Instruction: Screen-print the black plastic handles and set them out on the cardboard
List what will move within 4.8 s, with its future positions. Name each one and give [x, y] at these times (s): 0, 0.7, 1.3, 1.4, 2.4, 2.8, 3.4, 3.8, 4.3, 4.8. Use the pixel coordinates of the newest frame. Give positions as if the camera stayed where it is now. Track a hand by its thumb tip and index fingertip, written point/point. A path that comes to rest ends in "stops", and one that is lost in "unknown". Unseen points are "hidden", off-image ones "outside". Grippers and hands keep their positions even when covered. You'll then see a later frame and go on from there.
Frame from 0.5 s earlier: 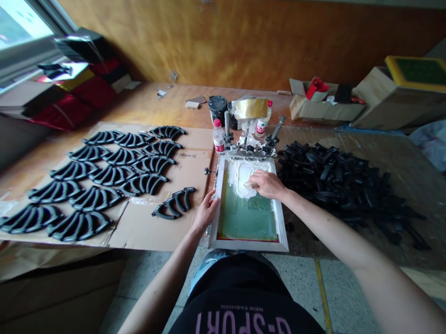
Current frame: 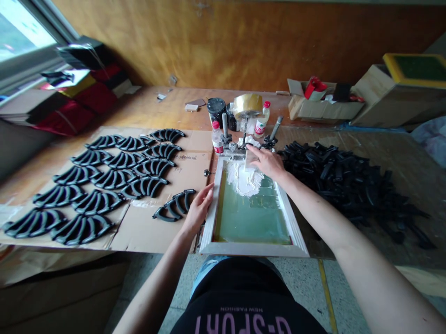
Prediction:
hinged printing screen frame: [249, 202] [254, 162] [254, 162] [254, 162] [249, 202] [247, 202] [249, 204] [263, 167] [265, 159] [265, 159]
small squeegee: [251, 158] [251, 142] [251, 142] [251, 142] [251, 142] [248, 191] [248, 166] [248, 145] stops
curved black plastic handle: hidden [232, 203] [157, 223] stops
curved black plastic handle: hidden hidden [299, 194] [297, 194] hidden hidden hidden [250, 188] [222, 211] [149, 232]
left hand: [213, 192]/[215, 187] [231, 202]/[237, 207] [164, 221]/[165, 232] [168, 216]/[168, 226] [219, 201]/[215, 192] [219, 202]/[217, 195] [216, 200]/[214, 191] [195, 158]/[212, 158] [218, 208]/[227, 213] [153, 230]/[162, 239]
right hand: [254, 162]/[251, 147] [238, 208]/[238, 204] [298, 195]/[296, 191] [291, 193]/[289, 188] [264, 166]/[263, 152] [255, 189]/[252, 192] [249, 171]/[245, 160] [275, 166]/[274, 161] [246, 209]/[241, 209] [295, 200]/[287, 198]

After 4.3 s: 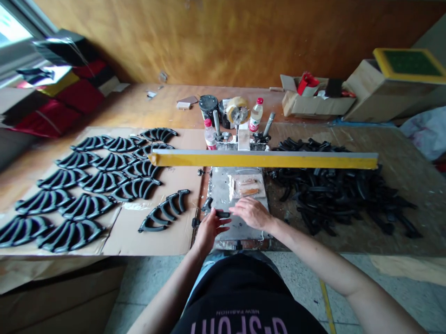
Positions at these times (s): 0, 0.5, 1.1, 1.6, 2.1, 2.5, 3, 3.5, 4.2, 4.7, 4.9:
hinged printing screen frame: [254, 158] [254, 158] [259, 157] [251, 183] [250, 197] [243, 200] [244, 200] [248, 202] [258, 141] stops
small squeegee: [243, 139] [243, 139] [243, 139] [243, 139] [243, 139] [238, 165] [238, 183] [245, 152] [247, 137] stops
curved black plastic handle: [216, 212] [143, 235] stops
curved black plastic handle: hidden [285, 188] [242, 187] hidden hidden hidden hidden hidden [217, 206] [138, 257] [136, 249]
left hand: [213, 208]/[222, 213] [146, 233]/[156, 242] [187, 160]/[199, 166] [190, 162]/[208, 168] [202, 179]/[211, 182] [213, 197]/[210, 190] [212, 197]/[210, 191] [200, 187]/[208, 185] [212, 205]/[223, 209] [132, 253]/[155, 252] [140, 246]/[155, 252]
right hand: [240, 208]/[236, 208] [290, 197]/[282, 195] [248, 189]/[241, 187] unknown

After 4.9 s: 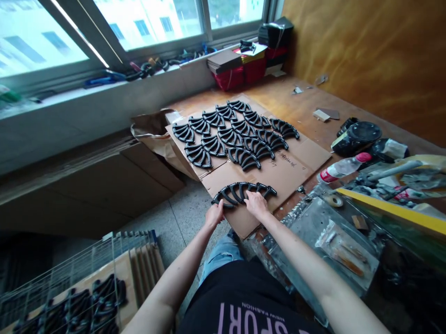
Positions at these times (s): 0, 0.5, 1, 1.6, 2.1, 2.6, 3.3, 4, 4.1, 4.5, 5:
hinged printing screen frame: [404, 212] [404, 212] [404, 212] [404, 212] [404, 212] [404, 212] [325, 258] [336, 266] [338, 268] [370, 292] outside
small squeegee: [424, 216] [424, 216] [424, 216] [424, 216] [424, 216] [424, 216] [398, 237] [390, 274] [385, 274] outside outside
curved black plastic handle: [252, 189] [244, 189] [242, 185] [241, 179] stops
curved black plastic handle: [243, 191] [238, 187] [237, 180] [237, 174] stops
curved black plastic handle: [236, 193] [232, 183] [232, 176] [233, 170] stops
curved black plastic handle: [228, 196] [226, 180] [227, 173] [229, 168] stops
curved black plastic handle: [221, 200] [219, 179] [221, 172] [223, 165] stops
curved black plastic handle: hidden hidden hidden hidden outside [356, 257] hidden hidden hidden hidden [359, 259]
left hand: [223, 200]/[225, 212] [225, 185]/[221, 181] [235, 192]/[234, 180] [242, 193]/[239, 175] [292, 237]/[290, 223] [386, 217]/[375, 208] [316, 237]/[309, 219] [316, 236]/[306, 219] [317, 237]/[306, 220] [334, 239]/[323, 221] [378, 231]/[362, 222]
right hand: [246, 200]/[246, 194] [243, 207]/[241, 196] [276, 210]/[273, 204] outside/[385, 328] outside [353, 261]/[344, 249] [388, 243]/[393, 231] [372, 272]/[364, 270] [371, 272]/[359, 265] [404, 243]/[420, 224] [356, 265]/[361, 259]

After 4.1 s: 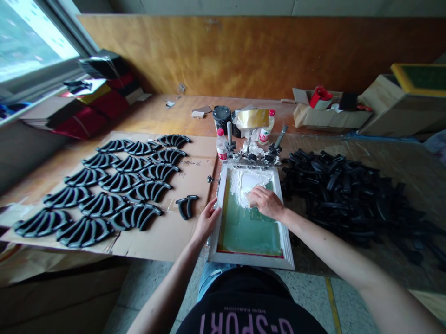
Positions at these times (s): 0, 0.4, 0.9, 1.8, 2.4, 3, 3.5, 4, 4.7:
hinged printing screen frame: [250, 212] [253, 215] [272, 170] [272, 170] [272, 170] [263, 201] [250, 213] [251, 213] [266, 173]
small squeegee: [251, 198] [256, 168] [259, 153] [259, 153] [259, 153] [259, 153] [255, 179] [251, 203] [257, 162]
curved black plastic handle: hidden hidden [254, 196] [174, 210] [181, 209] [181, 216] stops
curved black plastic handle: hidden hidden hidden [290, 197] [253, 197] hidden hidden hidden [255, 196]
left hand: [221, 208]/[218, 199] [217, 203]/[216, 194] [220, 180]/[223, 178] [179, 211]/[178, 221] [184, 208]/[184, 217] [204, 179]/[219, 185] [221, 210]/[218, 200] [221, 209]/[218, 201] [205, 166]/[216, 164]
right hand: [257, 199]/[252, 201] [256, 170]/[252, 154] [256, 201]/[256, 195] [290, 200]/[290, 196] [266, 200]/[260, 196] unknown

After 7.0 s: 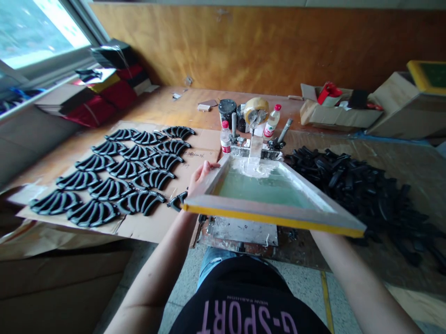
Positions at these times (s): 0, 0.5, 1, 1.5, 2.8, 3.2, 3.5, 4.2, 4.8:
hinged printing screen frame: [261, 187] [250, 205] [250, 205] [254, 205] [273, 160] stops
small squeegee: [255, 150] [254, 164] [253, 182] [256, 143] stops
curved black plastic handle: hidden hidden hidden hidden [219, 205] [221, 205] [203, 208] [162, 217] [159, 219]
left hand: [210, 164]/[219, 170] [222, 196]/[219, 189] [222, 195]/[220, 190] [213, 181]/[219, 181] [222, 207]/[219, 216] [224, 207]/[222, 215] [206, 206]/[207, 214] [168, 212]/[169, 221] [162, 216]/[162, 227]
right hand: [283, 175]/[276, 181] [253, 169]/[252, 165] [257, 188]/[254, 189] [269, 155]/[269, 143] [296, 194]/[293, 187] [291, 196]/[286, 190] [294, 195]/[287, 190] [259, 186]/[256, 185] [190, 200]/[192, 196]

